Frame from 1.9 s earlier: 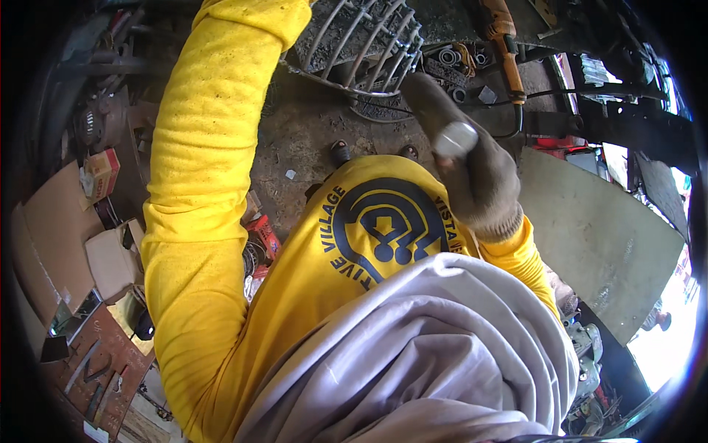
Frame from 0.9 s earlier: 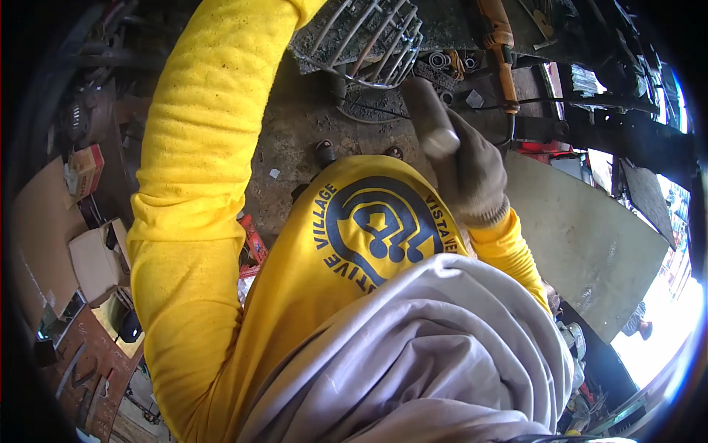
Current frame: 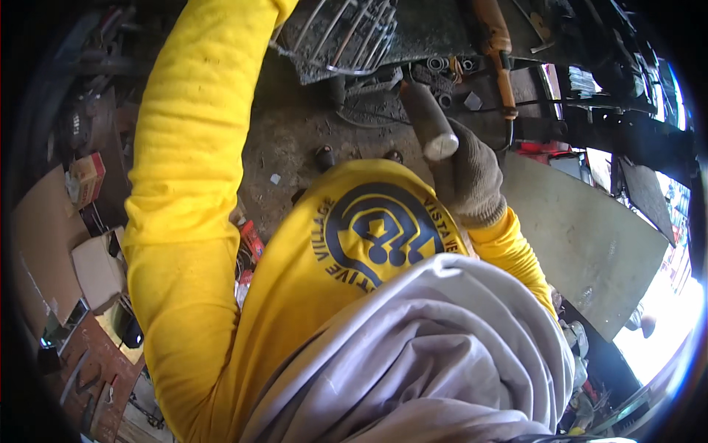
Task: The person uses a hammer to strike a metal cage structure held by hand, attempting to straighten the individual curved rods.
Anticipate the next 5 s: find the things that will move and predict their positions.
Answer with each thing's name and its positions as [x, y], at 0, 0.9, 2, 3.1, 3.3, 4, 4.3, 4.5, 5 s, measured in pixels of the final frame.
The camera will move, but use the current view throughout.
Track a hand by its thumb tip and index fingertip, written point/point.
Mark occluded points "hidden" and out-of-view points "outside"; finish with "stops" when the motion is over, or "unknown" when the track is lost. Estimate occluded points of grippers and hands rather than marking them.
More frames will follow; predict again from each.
steel hammer with cylindrical head: [433, 128] [448, 96] [471, 83] [524, 112] [517, 104] [596, 199] [480, 133] [551, 160] [559, 158]
curved metal rod cage: [341, 29] [281, 38] [325, 51] [438, 157] [443, 161] [428, 69] [431, 84] [435, 85] [444, 71]
left hand: outside outside [218, 79]/[248, 38] [401, 151]/[385, 79] [400, 155]/[381, 113] [336, 77]/[322, 61] [336, 77]/[326, 82] [343, 79]/[329, 85] [351, 68]/[337, 66]
right hand: [428, 157]/[442, 117] [427, 115]/[429, 101] [458, 100]/[444, 72] [500, 141]/[510, 104] [492, 138]/[501, 103] [557, 214]/[548, 155] [472, 182]/[450, 154] [525, 207]/[498, 167] [543, 204]/[503, 166]

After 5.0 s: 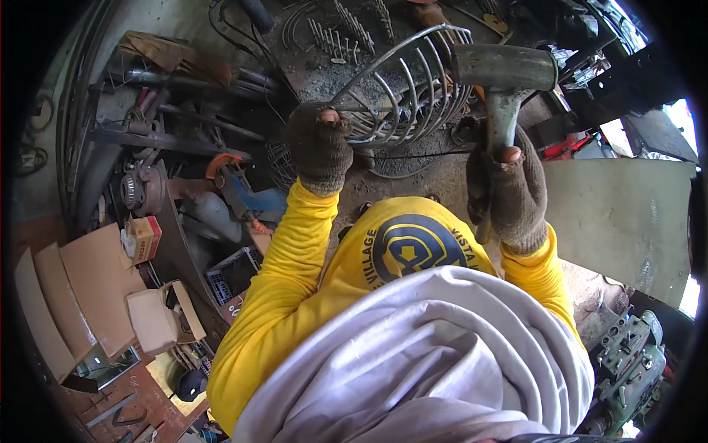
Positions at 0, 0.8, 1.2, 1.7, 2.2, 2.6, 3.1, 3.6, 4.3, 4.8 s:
steel hammer with cylindrical head: [503, 103] [589, 117] [602, 112] [591, 121] [592, 144] [507, 109] [467, 121] [471, 114] [467, 113] [522, 101]
curved metal rod cage: [407, 89] [419, 87] [415, 86] [415, 87] [417, 90] [409, 80] [420, 87] [423, 89] [422, 83] [431, 85]
left hand: [338, 107]/[332, 111] [338, 102]/[337, 100] [338, 106]/[329, 96] [339, 103]/[334, 98] [345, 105]/[335, 108] [332, 96]/[323, 95] [351, 104]/[342, 93] [349, 97]/[342, 88] [353, 92]/[347, 71] [354, 95]/[353, 69]
right hand: [505, 144]/[468, 136] [531, 144]/[493, 127] [586, 141]/[530, 111] [565, 145]/[516, 125] [534, 165]/[488, 150] [506, 152]/[477, 146] [504, 166]/[480, 148] [487, 153]/[469, 151] [481, 152]/[468, 151] [509, 138]/[486, 140]

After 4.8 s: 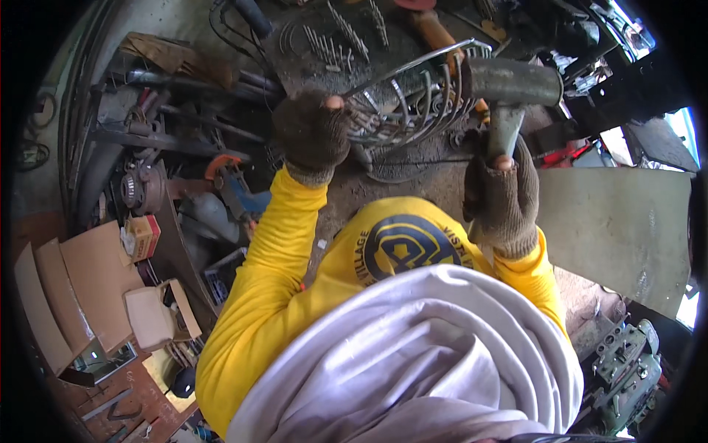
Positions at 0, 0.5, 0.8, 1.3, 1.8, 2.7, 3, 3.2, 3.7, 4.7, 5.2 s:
steel hammer with cylindrical head: [507, 113] [482, 117] [468, 131] [496, 120] [478, 125] [470, 132] [558, 170] [521, 144] [465, 137] [520, 117] [510, 118]
curved metal rod cage: [414, 97] [408, 93] [407, 102] [412, 98] [413, 100] [419, 124] [417, 116] [423, 118] [424, 104] [427, 125] [429, 124]
left hand: [338, 108]/[333, 84] [335, 104]/[327, 81] [334, 99]/[325, 78] [339, 102]/[333, 79] [340, 101]/[337, 83] [354, 108]/[369, 88] [355, 107]/[352, 92] [373, 106]/[360, 112] [374, 103]/[353, 100] [360, 92]/[369, 63] [364, 102]/[383, 72]
right hand: [491, 152]/[468, 154] [482, 159]/[465, 150] [478, 162]/[462, 150] [495, 161]/[482, 151] [482, 165]/[463, 166] [477, 172]/[461, 171] [518, 186]/[488, 161] [500, 181]/[476, 164] [480, 187]/[468, 173] [507, 144]/[492, 137] [491, 144]/[485, 139]

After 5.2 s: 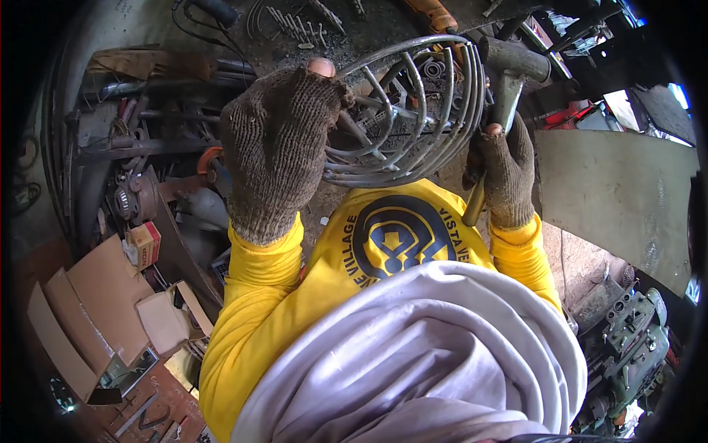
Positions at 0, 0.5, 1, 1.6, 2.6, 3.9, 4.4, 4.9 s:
steel hammer with cylindrical head: [509, 89] [501, 83] [511, 87] [568, 124] [553, 115] [510, 90] [534, 92] [570, 106]
curved metal rod cage: [407, 111] [401, 108] [387, 93] [383, 87] [394, 83] [402, 110] [411, 108] [419, 86]
left hand: [325, 93]/[339, 54] [327, 91]/[344, 64] [316, 70]/[316, 90] [324, 84]/[314, 96] [305, 100]/[304, 68] [320, 70]/[324, 76] [388, 174]/[386, 144] [400, 184]/[396, 154]
right hand: [489, 121]/[482, 113] [481, 116]/[476, 104] [493, 119]/[477, 103] [514, 152]/[503, 120] [501, 152]/[487, 127] [488, 124]/[479, 117] [545, 92]/[509, 85] [553, 113]/[549, 85]

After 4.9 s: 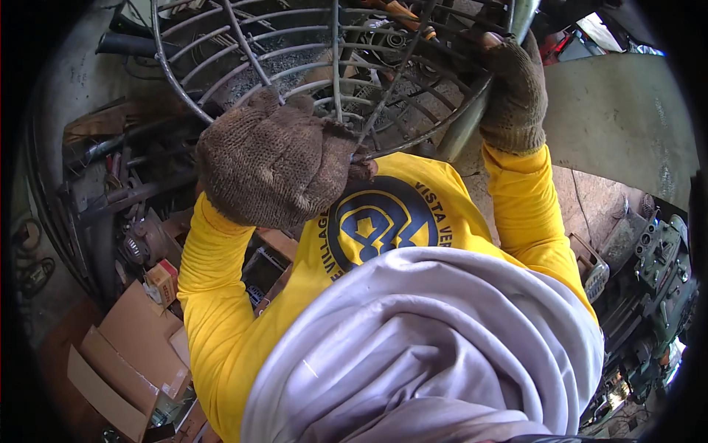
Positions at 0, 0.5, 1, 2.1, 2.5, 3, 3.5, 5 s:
steel hammer with cylindrical head: [518, 22] [496, 31] [470, 33] [528, 49] [387, 86] [375, 77] [382, 79] outside
curved metal rod cage: [330, 61] [313, 53] [333, 33] [299, 40] [272, 52] [257, 58] [255, 57] [366, 63]
left hand: [350, 166]/[329, 138] [371, 145]/[386, 118] [363, 111]/[361, 96] [223, 74]/[177, 54] [230, 90]/[191, 72] [220, 99]/[193, 85] [214, 88]/[187, 75] [285, 128]/[297, 98]
right hand: [498, 35]/[487, 9] [458, 35]/[455, 34] [427, 35]/[438, 41] [483, 72]/[482, 40] [393, 131]/[397, 93] [392, 115]/[397, 82] [385, 115]/[391, 81] [447, 7]/[444, 9]

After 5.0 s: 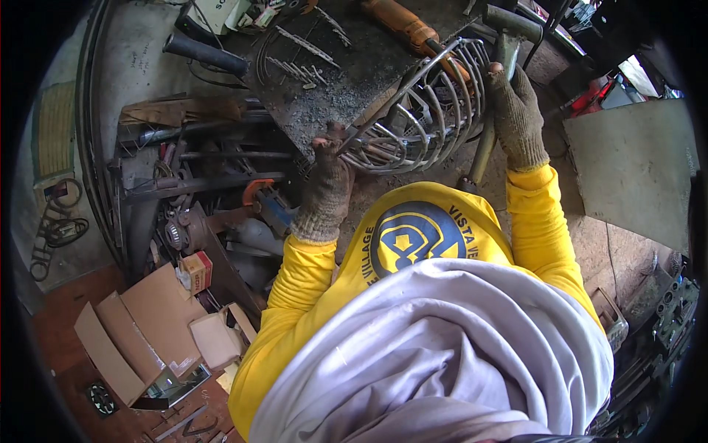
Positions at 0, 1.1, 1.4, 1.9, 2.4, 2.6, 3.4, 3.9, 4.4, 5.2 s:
steel hammer with cylindrical head: [506, 53] [480, 65] [490, 64] [504, 56] [503, 57] [494, 58] [528, 141] [517, 134] [457, 177] [451, 178]
curved metal rod cage: [418, 111] [410, 134] [417, 136] [429, 136] [435, 133] [442, 130] [415, 191] [408, 186] [416, 167] [411, 149]
left hand: [341, 157]/[355, 132] [341, 133]/[351, 124] [344, 142]/[353, 136] [345, 155]/[347, 147] [353, 161]/[356, 155] [336, 153]/[349, 142] [331, 200]/[348, 172] [352, 188]/[356, 183] [356, 176]/[362, 172] [334, 165]/[342, 164]
right hand: [491, 66]/[489, 64] [467, 78]/[465, 82] [476, 77]/[474, 81] [491, 71]/[487, 78] [489, 80]/[485, 84] [484, 76]/[482, 88] [512, 151]/[499, 141] [494, 152]/[495, 144] [457, 217]/[460, 189] [454, 222]/[451, 203]

